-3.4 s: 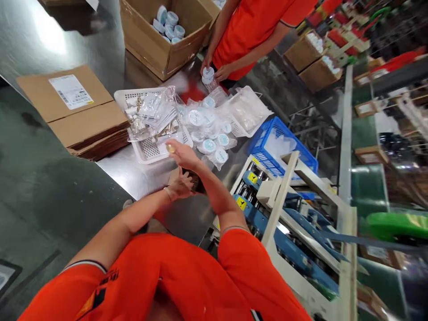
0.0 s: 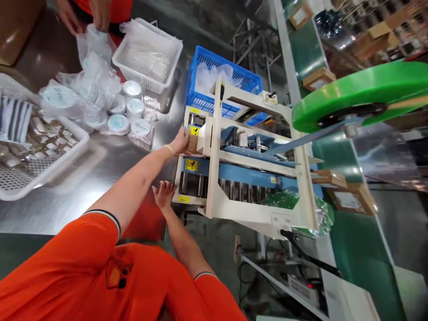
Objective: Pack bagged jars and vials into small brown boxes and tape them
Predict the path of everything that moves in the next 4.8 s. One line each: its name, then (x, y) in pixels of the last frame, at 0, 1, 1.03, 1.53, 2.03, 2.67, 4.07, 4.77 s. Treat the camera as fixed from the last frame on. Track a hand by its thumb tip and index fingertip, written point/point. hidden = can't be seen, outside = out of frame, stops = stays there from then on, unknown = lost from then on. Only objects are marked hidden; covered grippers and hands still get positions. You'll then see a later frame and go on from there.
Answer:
small brown cardboard box: (192, 141) hidden hidden hidden (335, 218) (335, 218) hidden hidden
small brown cardboard box: hidden outside outside (95, 191) (110, 184) (117, 175) (102, 179) (100, 181)
bagged white jars: hidden hidden hidden (134, 135) (134, 135) (134, 135) (133, 130) (85, 189)
left hand: (189, 155)/(188, 132) outside outside (50, 208)/(51, 194) (85, 169)/(90, 173) (108, 177)/(103, 179) (104, 194)/(86, 173) (113, 192)/(104, 173)
right hand: (154, 185)/(159, 183) outside outside (119, 177)/(119, 181) (121, 202)/(118, 203) (116, 178)/(121, 183) (135, 132)/(143, 126) (88, 175)/(90, 165)

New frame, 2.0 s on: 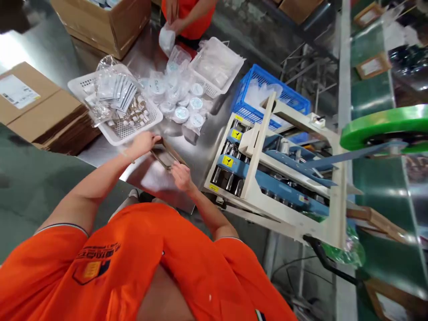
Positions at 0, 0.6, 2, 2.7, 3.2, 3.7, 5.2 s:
small brown cardboard box: (167, 156) (174, 151) (163, 148) (159, 150) (156, 151) (157, 151) (161, 150)
bagged white jars: (193, 126) (193, 126) (194, 123) (163, 153) (163, 153) (164, 154) hidden
small bagged vials: hidden hidden hidden hidden (139, 116) (147, 113) (163, 149)
left hand: (158, 139)/(157, 143) (168, 150)/(165, 150) (160, 162)/(152, 143) (168, 162)/(164, 147) (167, 161)/(169, 158) (166, 161)/(168, 155) (168, 161)/(165, 161)
right hand: (171, 172)/(166, 173) (173, 152)/(175, 158) (191, 123)/(197, 120) (156, 144)/(156, 138) (144, 117)/(145, 114) (143, 112)/(143, 114) (156, 136)/(154, 136)

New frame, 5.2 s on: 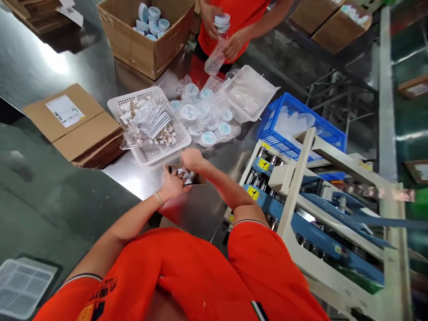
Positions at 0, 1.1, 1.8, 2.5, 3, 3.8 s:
small brown cardboard box: (185, 176) (188, 182) (188, 180) (213, 181) (266, 177) hidden
small brown cardboard box: (72, 120) (72, 120) (72, 120) (72, 120) (76, 121) (81, 122)
left hand: (189, 186)/(185, 185) (168, 169)/(164, 166) (181, 180)/(176, 176) (197, 179)/(185, 162) (260, 187)/(261, 168) (61, 135)/(63, 150)
right hand: (181, 159)/(179, 159) (187, 156)/(186, 160) (190, 174)/(188, 175) (195, 182)/(203, 164) (211, 196)/(213, 191) (115, 125)/(117, 120)

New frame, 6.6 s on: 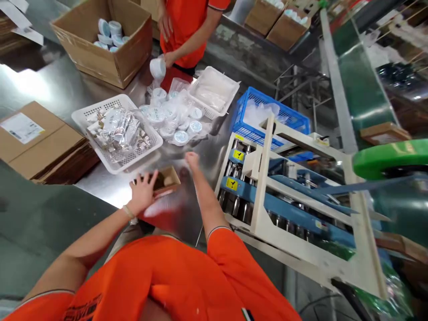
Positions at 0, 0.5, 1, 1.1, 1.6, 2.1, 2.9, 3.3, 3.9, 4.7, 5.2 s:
bagged white jars: (180, 137) (178, 142) (162, 186) (163, 185) hidden hidden hidden hidden (163, 185) hidden hidden
white printed card packet: hidden hidden hidden hidden hidden hidden hidden hidden (162, 146) (161, 178) (164, 182)
white printed card packet: hidden hidden hidden hidden hidden hidden hidden hidden hidden (158, 141) (145, 144)
small bagged vials: hidden hidden hidden hidden (99, 140) (106, 150) (166, 184) (169, 183) (174, 181) hidden hidden
left hand: (158, 193)/(154, 172) (161, 195)/(159, 176) (166, 199)/(156, 175) (166, 197)/(162, 179) (168, 197)/(168, 194) unknown

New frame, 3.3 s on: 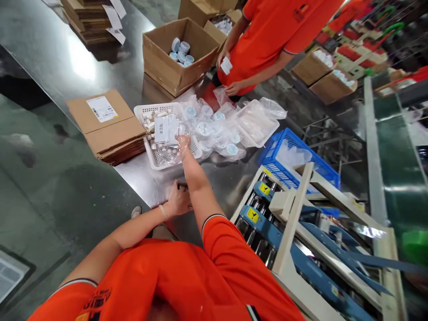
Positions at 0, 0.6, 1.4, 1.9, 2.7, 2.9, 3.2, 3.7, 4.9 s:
small brown cardboard box: (186, 193) (206, 207) (228, 236) (222, 237) (217, 226) (228, 233) (219, 217) (293, 204) hidden
white printed card packet: hidden (201, 157) (191, 186) (193, 191) (188, 191) (189, 188) hidden hidden hidden
white printed card packet: hidden hidden (199, 151) (187, 150) stops
left hand: (192, 205)/(192, 200) (190, 206)/(184, 202) (185, 186)/(182, 183) (175, 181)/(172, 180) (188, 197)/(182, 194) (182, 192)/(178, 186) (187, 199)/(180, 178) (222, 190)/(219, 172) (103, 142)/(101, 147)

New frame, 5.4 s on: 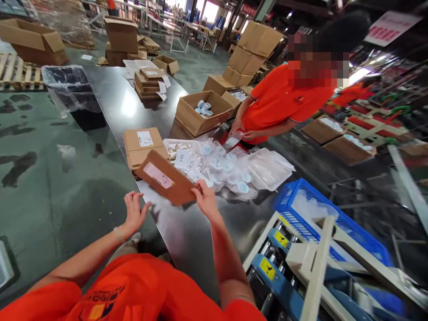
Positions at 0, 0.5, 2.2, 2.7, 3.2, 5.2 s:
small brown cardboard box: (166, 179) (199, 222) (207, 210) (202, 219) stops
bagged white jars: hidden hidden hidden (238, 167) (222, 206) hidden
left hand: (147, 202)/(145, 197) (191, 213)/(182, 218) (202, 216)/(195, 195) (191, 226)/(198, 205) (195, 231)/(195, 202) (200, 235)/(195, 232)
right hand: (192, 187)/(191, 188) (217, 232)/(210, 227) (211, 212)/(207, 212) (229, 168)/(235, 175) (218, 214)/(226, 199) (190, 172)/(189, 170)

